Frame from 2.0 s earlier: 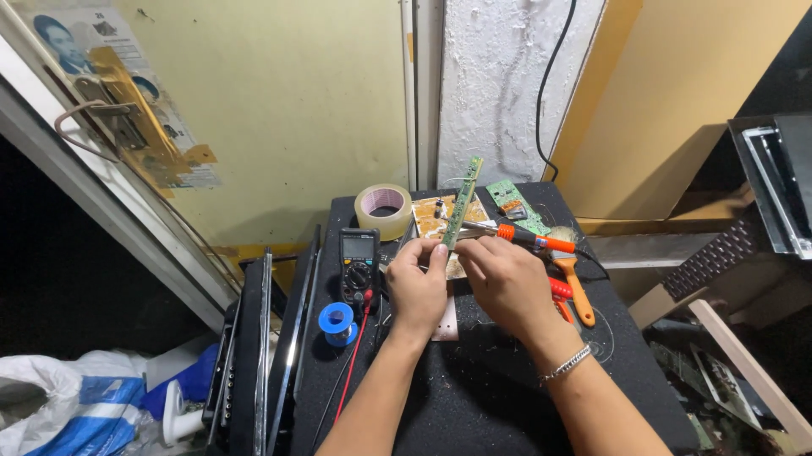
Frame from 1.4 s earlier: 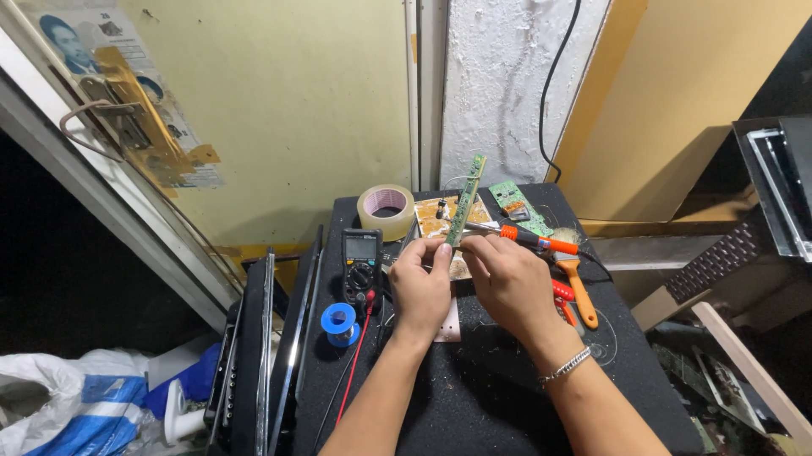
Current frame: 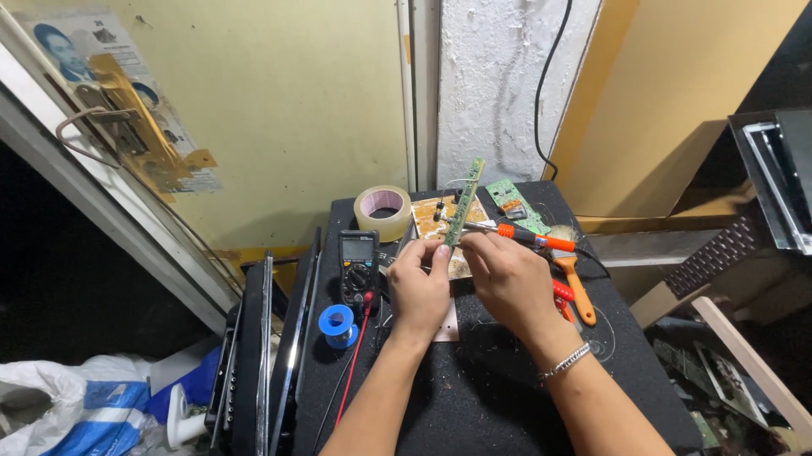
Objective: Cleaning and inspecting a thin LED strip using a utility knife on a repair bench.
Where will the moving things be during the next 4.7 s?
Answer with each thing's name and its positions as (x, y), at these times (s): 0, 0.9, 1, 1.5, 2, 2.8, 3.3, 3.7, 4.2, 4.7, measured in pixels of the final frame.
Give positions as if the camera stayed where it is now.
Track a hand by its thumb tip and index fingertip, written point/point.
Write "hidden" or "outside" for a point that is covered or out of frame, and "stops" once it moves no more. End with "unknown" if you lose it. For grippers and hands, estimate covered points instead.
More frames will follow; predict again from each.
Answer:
red utility knife: (557, 289) (557, 285) (557, 288) (557, 286) (557, 288) (489, 260) hidden hidden hidden hidden

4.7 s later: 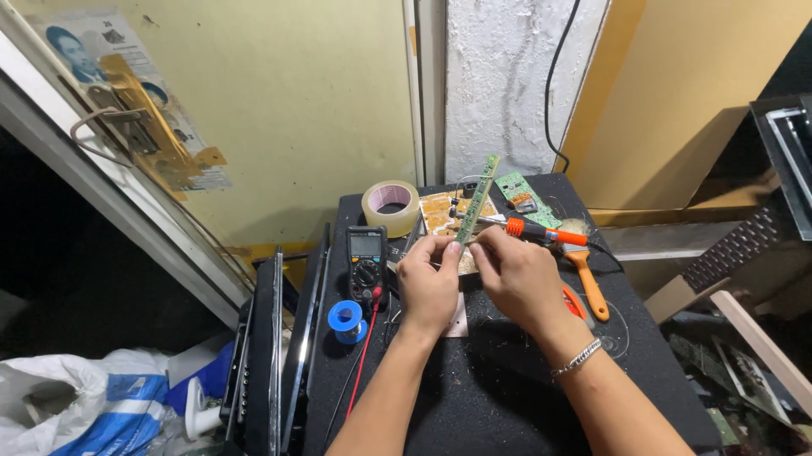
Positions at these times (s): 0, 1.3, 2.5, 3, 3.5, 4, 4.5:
long thin green circuit strip: (467, 225) (467, 226) (467, 226) (469, 226) (468, 227) (468, 225) (439, 214)
left hand: (452, 245)/(457, 242) (453, 244)/(457, 242) (452, 245)/(457, 241) (454, 244)/(459, 242) (454, 246)/(458, 242) (452, 244)/(457, 240) (436, 230)/(440, 232)
right hand: (476, 250)/(478, 247) (476, 249)/(480, 247) (475, 248)/(478, 246) (478, 248)/(482, 246) (478, 248)/(483, 249) (473, 250)/(477, 250) (533, 206)/(527, 209)

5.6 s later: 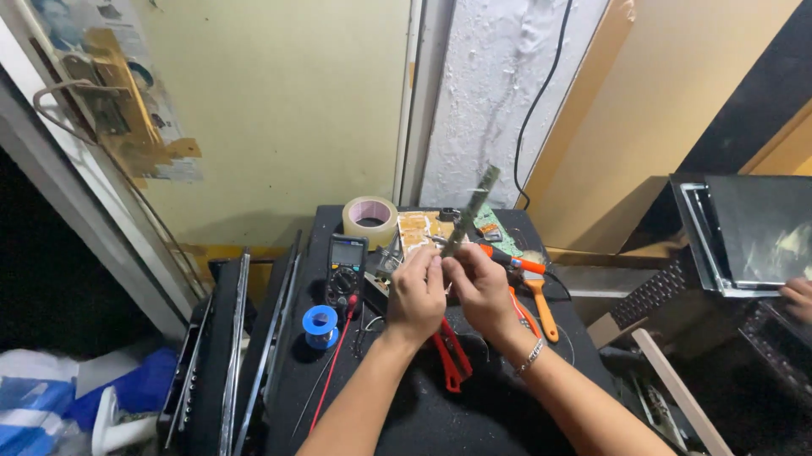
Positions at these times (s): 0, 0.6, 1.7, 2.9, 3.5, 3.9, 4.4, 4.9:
long thin green circuit strip: (454, 241) (466, 262) (470, 271) (478, 272) (446, 229) (424, 397) (420, 400) (405, 394)
left hand: (433, 258)/(445, 261) (451, 268)/(454, 264) (466, 276)/(459, 257) (468, 275)/(463, 263) (439, 244)/(424, 232) (425, 401)/(413, 387) (413, 408)/(411, 393) (402, 400)/(397, 382)
right hand: (450, 261)/(446, 261) (484, 262)/(465, 276) (505, 273)/(478, 302) (501, 276)/(470, 279) (501, 289)/(497, 291) (557, 411)/(552, 399) (544, 418)/(540, 416) (555, 344)/(549, 333)

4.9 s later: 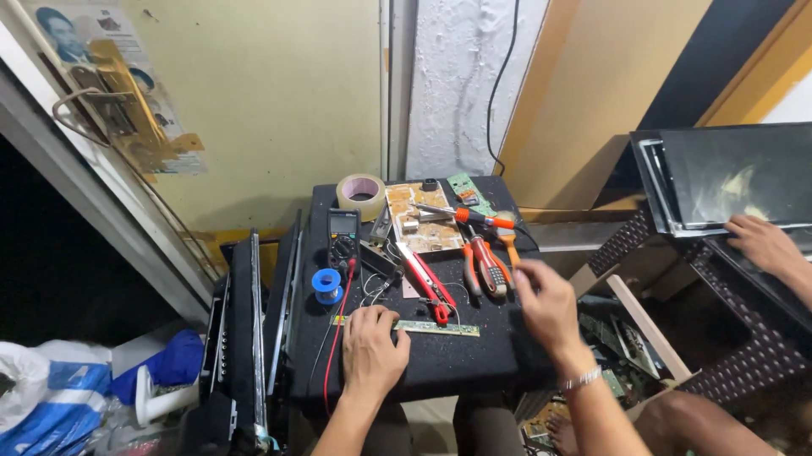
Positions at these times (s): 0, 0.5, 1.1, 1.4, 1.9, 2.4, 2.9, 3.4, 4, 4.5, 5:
small copper wire coil: (468, 198) (468, 198) (478, 195) (473, 188) (515, 200) hidden hidden hidden (190, 444) (182, 451) outside
thin copper wire strand: hidden hidden hidden hidden hidden hidden hidden (495, 342) (435, 376) (456, 366) (375, 366)
left hand: (400, 331)/(396, 318) (388, 323)/(385, 309) (396, 321)/(387, 309) (397, 321)/(388, 310) (405, 311)/(397, 300) (499, 257)/(503, 270) (254, 335)/(264, 353) (332, 358)/(343, 369) (170, 386)/(188, 405) (226, 401)/(232, 428) (156, 450)/(158, 455)
right hand: (518, 276)/(514, 268) (483, 177)/(486, 185) (495, 124)/(490, 137) (512, 101)/(506, 117) (574, 29)/(556, 51) (638, 55)/(622, 91) (654, 191)/(649, 191) (444, 404)/(420, 399) (581, 357)/(575, 365) (619, 300)/(621, 323) (732, 285)/(742, 310)

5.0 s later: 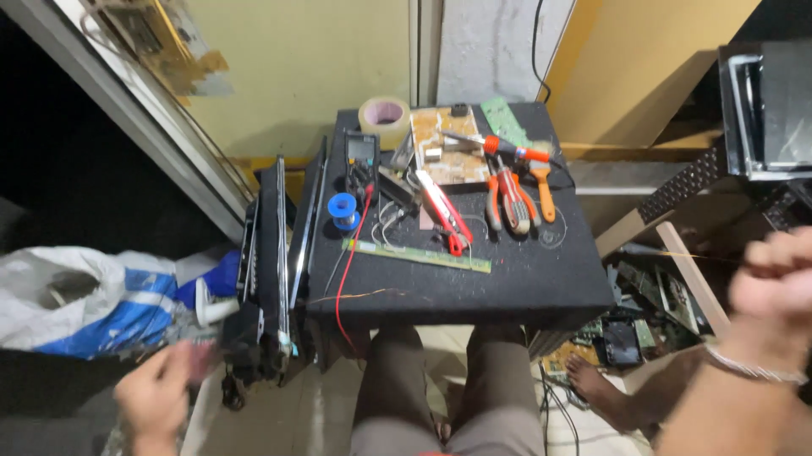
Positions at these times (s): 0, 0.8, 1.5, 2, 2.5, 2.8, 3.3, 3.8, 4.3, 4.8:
small copper wire coil: (209, 355) (225, 69) hidden hidden hidden hidden hidden hidden hidden hidden
thin copper wire strand: (381, 293) (322, 57) hidden hidden hidden hidden (436, 447) (457, 437) (449, 347) (439, 326)
left hand: (191, 347)/(194, 351) (212, 22)/(192, 17) (406, 68)/(378, 62) (436, 101)/(409, 94) (489, 376)/(495, 363) (442, 410)/(443, 404) (434, 454)/outside (449, 443)/(448, 448) (427, 364)/(427, 365) (406, 278)/(402, 281)

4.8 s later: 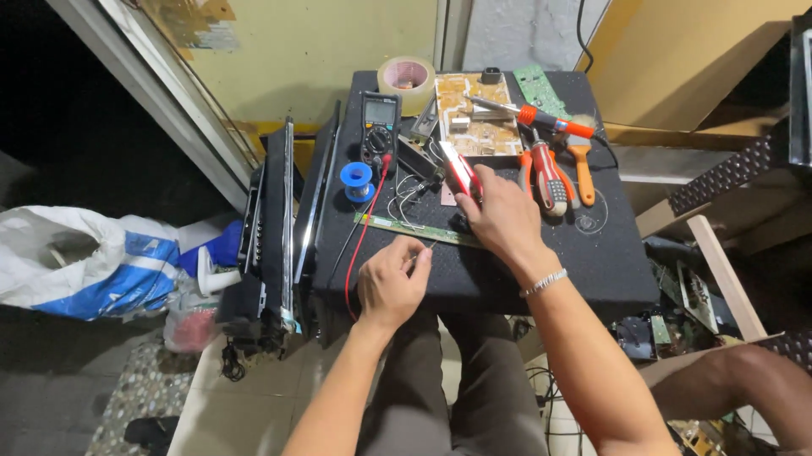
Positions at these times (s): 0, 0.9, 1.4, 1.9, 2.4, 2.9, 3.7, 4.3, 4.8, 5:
red utility knife: (462, 175) (541, 301) (555, 286) (554, 274) (559, 277) (592, 315) (575, 300) (562, 280) stops
thin copper wire strand: (461, 308) (444, 267) (440, 257) hidden hidden hidden hidden hidden hidden hidden
left hand: (427, 253)/(422, 255) (443, 271)/(440, 271) (433, 264)/(429, 267) (436, 259)/(431, 256) (439, 255)/(435, 255) (437, 258)/(433, 261) (449, 261)/(444, 264) stops
right hand: (462, 198)/(476, 170) (541, 304)/(552, 259) (544, 289)/(538, 266) (545, 274)/(535, 258) (548, 276)/(538, 260) (506, 275)/(502, 265) (490, 257)/(486, 251) (474, 249)/(472, 248) stops

